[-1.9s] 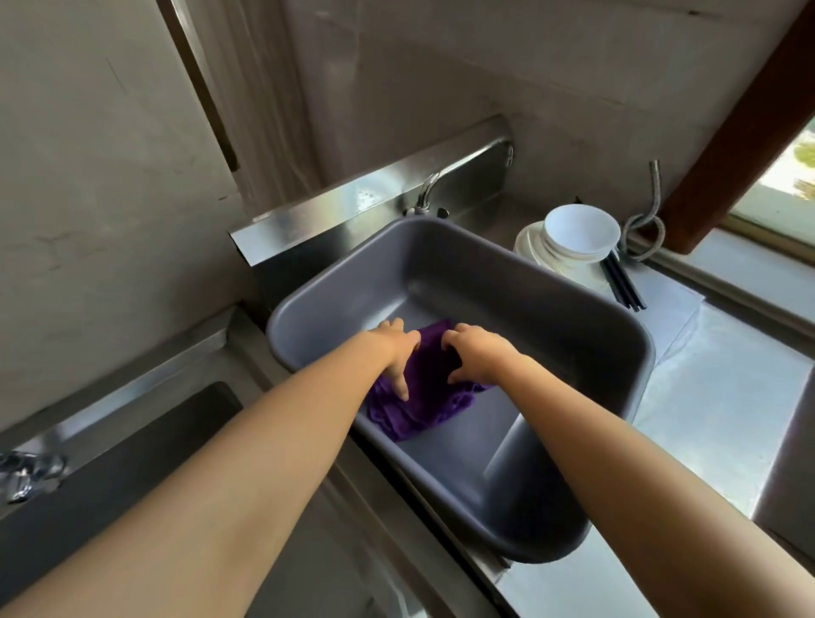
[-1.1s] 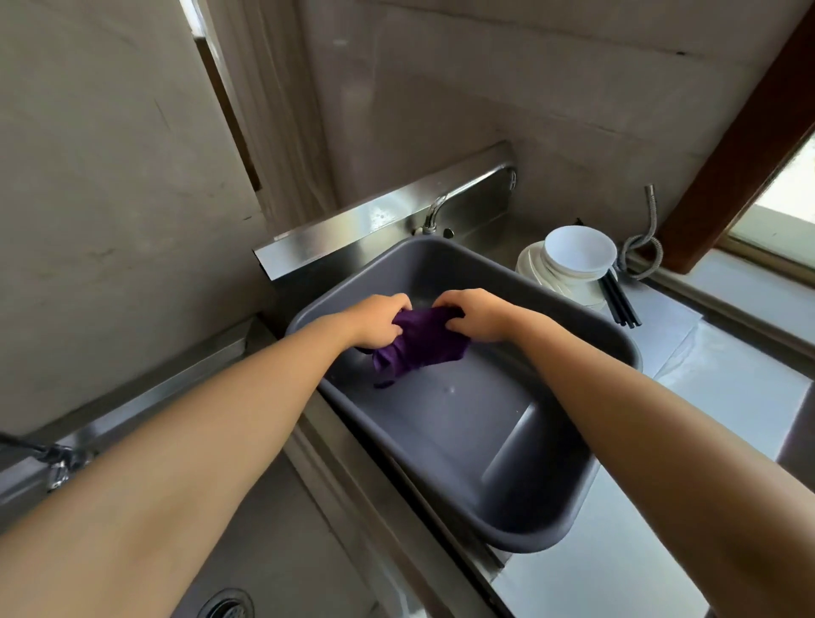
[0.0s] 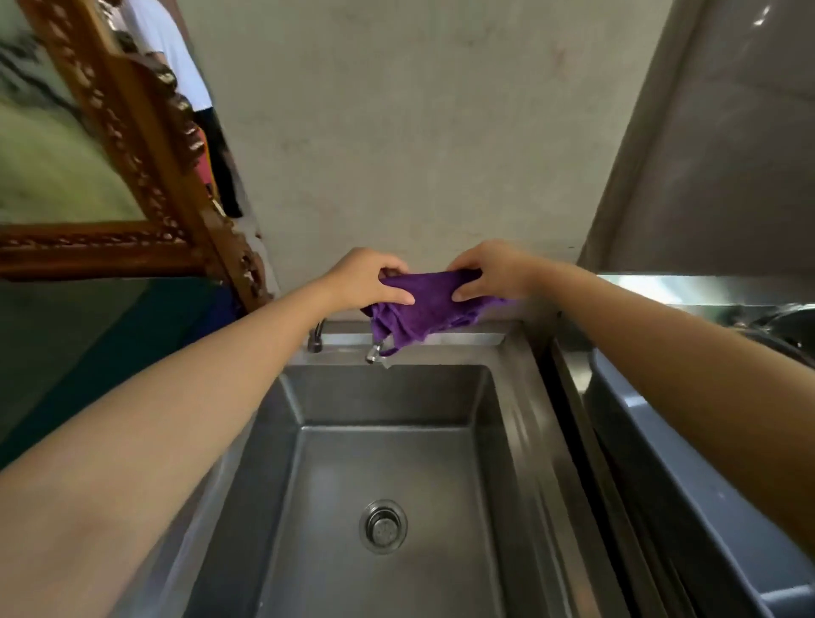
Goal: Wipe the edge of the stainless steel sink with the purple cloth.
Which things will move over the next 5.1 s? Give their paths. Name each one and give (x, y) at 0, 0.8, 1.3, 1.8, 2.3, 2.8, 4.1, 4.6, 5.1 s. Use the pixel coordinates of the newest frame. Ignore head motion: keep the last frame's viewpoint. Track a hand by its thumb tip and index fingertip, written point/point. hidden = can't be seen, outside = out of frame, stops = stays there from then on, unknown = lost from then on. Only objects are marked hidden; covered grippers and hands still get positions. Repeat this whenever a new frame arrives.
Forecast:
purple cloth: (427, 307) (220, 403) (236, 395) (243, 383) (265, 382) (325, 354) (323, 363) (277, 366) (263, 376)
left hand: (412, 303)/(411, 279) (201, 398)/(203, 388) (223, 388)/(225, 389) (221, 387)/(218, 369) (238, 387)/(234, 372) (249, 378)/(235, 362) stops
right hand: (452, 295)/(443, 278) (234, 387)/(244, 383) (253, 368)/(258, 360) (228, 388)/(252, 354) (266, 377)/(267, 357) (317, 353)/(341, 336) (320, 362)/(322, 347) (271, 361)/(272, 349) (259, 373)/(254, 364)

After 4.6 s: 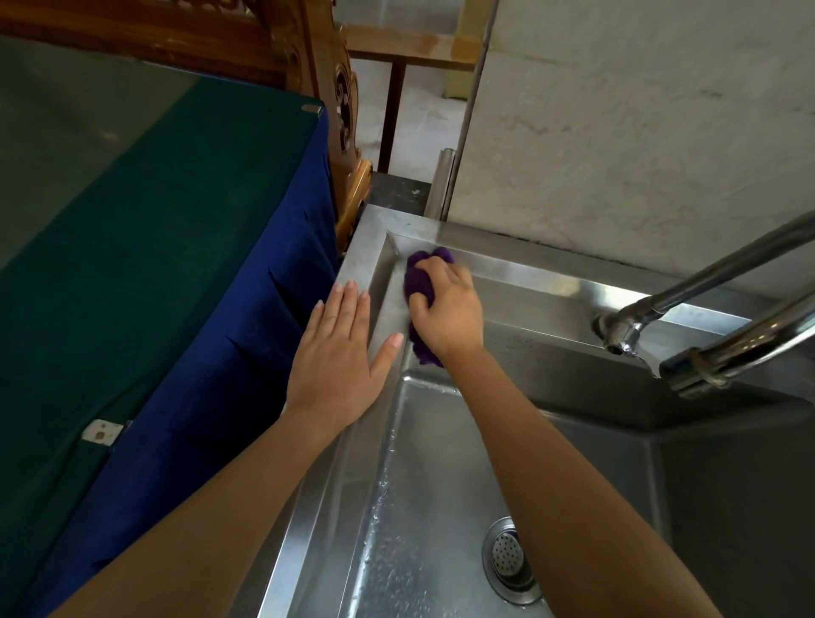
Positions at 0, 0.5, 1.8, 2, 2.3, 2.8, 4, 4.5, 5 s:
purple cloth: (427, 303) (405, 319) (359, 486) (345, 533) (333, 586) (338, 394) outside (304, 612) outside
left hand: (396, 334)/(361, 283) (397, 333)/(363, 281) (326, 563)/(286, 490) outside/(267, 531) outside/(260, 559) (317, 586)/(273, 505) outside outside outside
right hand: (419, 292)/(419, 267) (405, 318)/(388, 290) (359, 504)/(337, 450) (345, 549)/(322, 492) (337, 599)/(313, 528) (306, 378)/(309, 334) outside (276, 598)/(295, 519) outside

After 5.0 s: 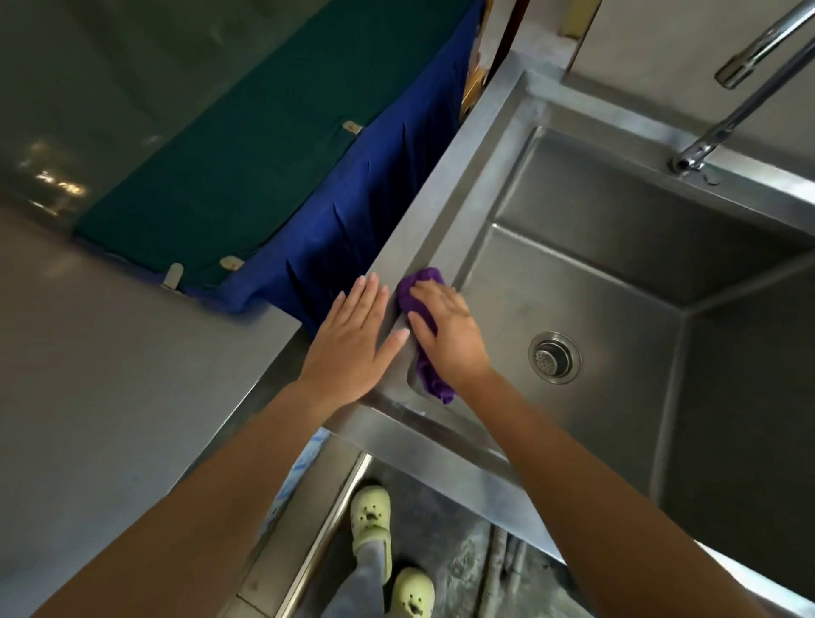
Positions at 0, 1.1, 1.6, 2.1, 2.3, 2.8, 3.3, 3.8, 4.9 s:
purple cloth: (424, 329) (385, 392) (405, 409) (440, 445) (390, 400) (414, 404) (447, 453) (456, 487) (601, 536)
left hand: (406, 330)/(384, 276) (380, 417)/(339, 358) (386, 423)/(341, 362) (385, 426)/(342, 361) (380, 427)/(341, 364) (343, 447)/(307, 384) (353, 457)/(324, 388) (399, 480)/(387, 421) (482, 478)/(464, 411)
right hand: (411, 315)/(414, 290) (383, 406)/(370, 389) (405, 418)/(388, 396) (406, 419)/(396, 414) (378, 374)/(365, 374) (398, 363)/(391, 350) (421, 448)/(412, 421) (412, 465)/(421, 437) (604, 534)/(596, 521)

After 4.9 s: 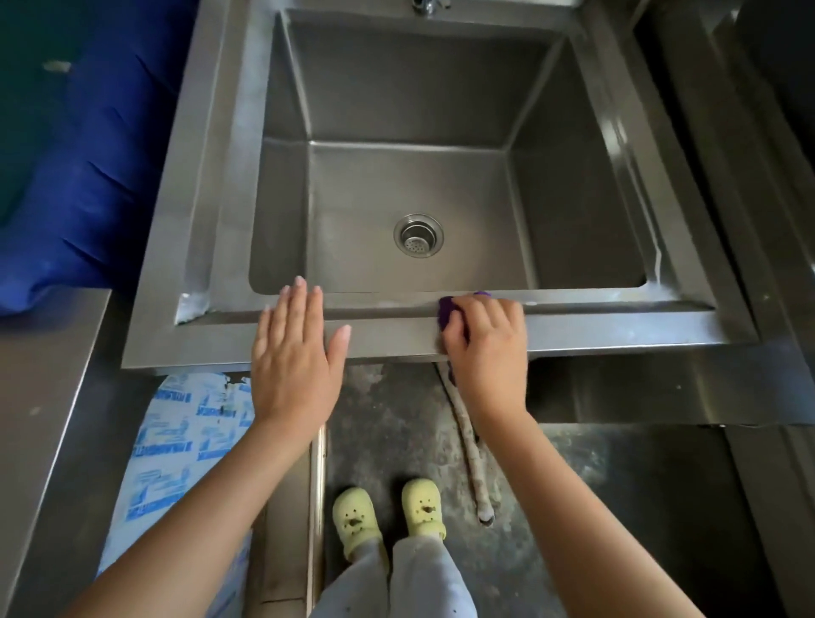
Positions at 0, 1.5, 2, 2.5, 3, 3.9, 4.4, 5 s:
purple cloth: (461, 319) (412, 339) (582, 336) (667, 333) (676, 296) (675, 231) (661, 186) (641, 135)
left hand: (344, 325)/(313, 286) (333, 322)/(308, 293) (516, 327)/(485, 296) (599, 324)/(560, 298) (609, 315)/(568, 289) (658, 244)/(677, 202) (656, 200)/(662, 162) (644, 142)/(649, 107)
right hand: (460, 314)/(455, 312) (399, 306)/(399, 318) (593, 299)/(582, 310) (684, 293)/(667, 303) (665, 255)/(661, 228) (695, 241)/(706, 216) (661, 222)/(696, 181) (636, 170)/(679, 137)

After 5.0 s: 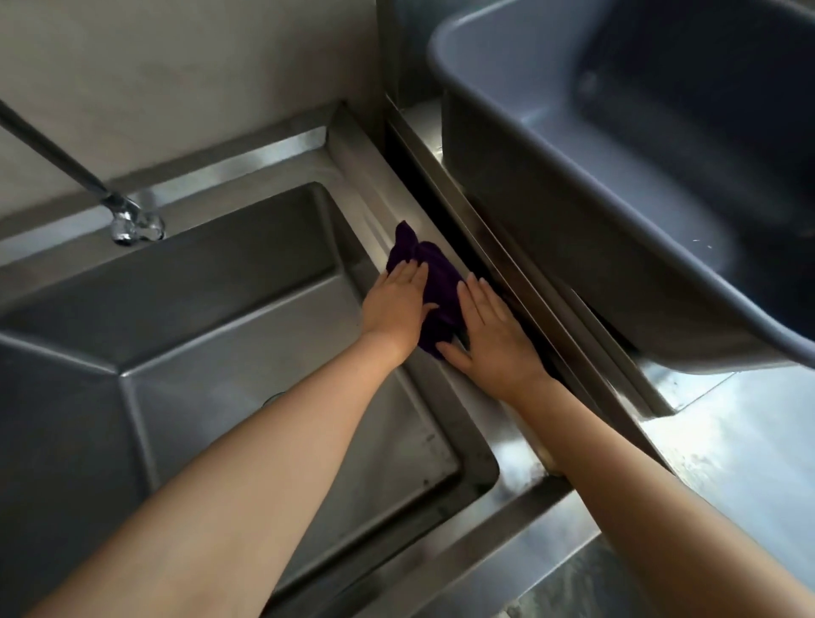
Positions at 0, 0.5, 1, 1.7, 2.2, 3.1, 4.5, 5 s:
purple cloth: (429, 283) (386, 225) (367, 196) (345, 161) (344, 162) (242, 199) (304, 137) (310, 133)
left hand: (434, 292)/(423, 249) (388, 230)/(378, 195) (366, 200)/(357, 168) (342, 162)/(331, 135) (341, 159)/(333, 145) (220, 198)/(234, 200) (264, 208)/(236, 184) (264, 211)/(237, 184)
right hand: (437, 337)/(463, 277) (404, 301)/(436, 230) (384, 262)/(409, 197) (354, 213)/(375, 157) (355, 208)/(377, 159) (249, 197)/(241, 183) (304, 144)/(314, 129) (316, 147)/(317, 126)

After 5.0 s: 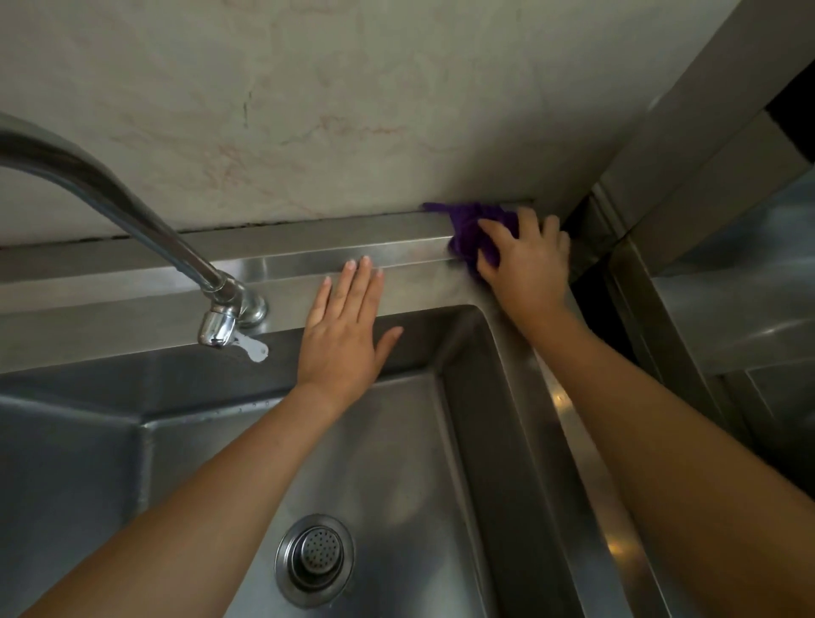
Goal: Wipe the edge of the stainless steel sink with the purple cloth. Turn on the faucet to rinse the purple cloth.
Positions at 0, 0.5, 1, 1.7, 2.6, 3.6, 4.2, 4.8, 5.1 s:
purple cloth: (481, 234) (490, 288) (325, 401) (150, 479) (145, 471) (179, 453) (180, 453) (167, 456) (151, 484)
chrome faucet handle: (251, 347) (251, 347) (251, 347) (251, 344) (213, 339) (222, 336) (251, 337) stops
left hand: (394, 324)/(369, 273) (394, 325)/(373, 265) (294, 379)/(302, 359) (139, 461)/(139, 441) (118, 465)/(138, 434) (157, 451)/(175, 422) (131, 428)/(167, 424) (108, 436)/(138, 441) (135, 440)/(167, 462)
right hand: (485, 255)/(493, 227) (485, 307)/(506, 302) (310, 416)/(316, 372) (250, 308)/(253, 339) (194, 324)/(221, 353) (198, 325)/(214, 353) (224, 408)/(215, 404) (188, 403)/(190, 408) (90, 462)/(144, 445)

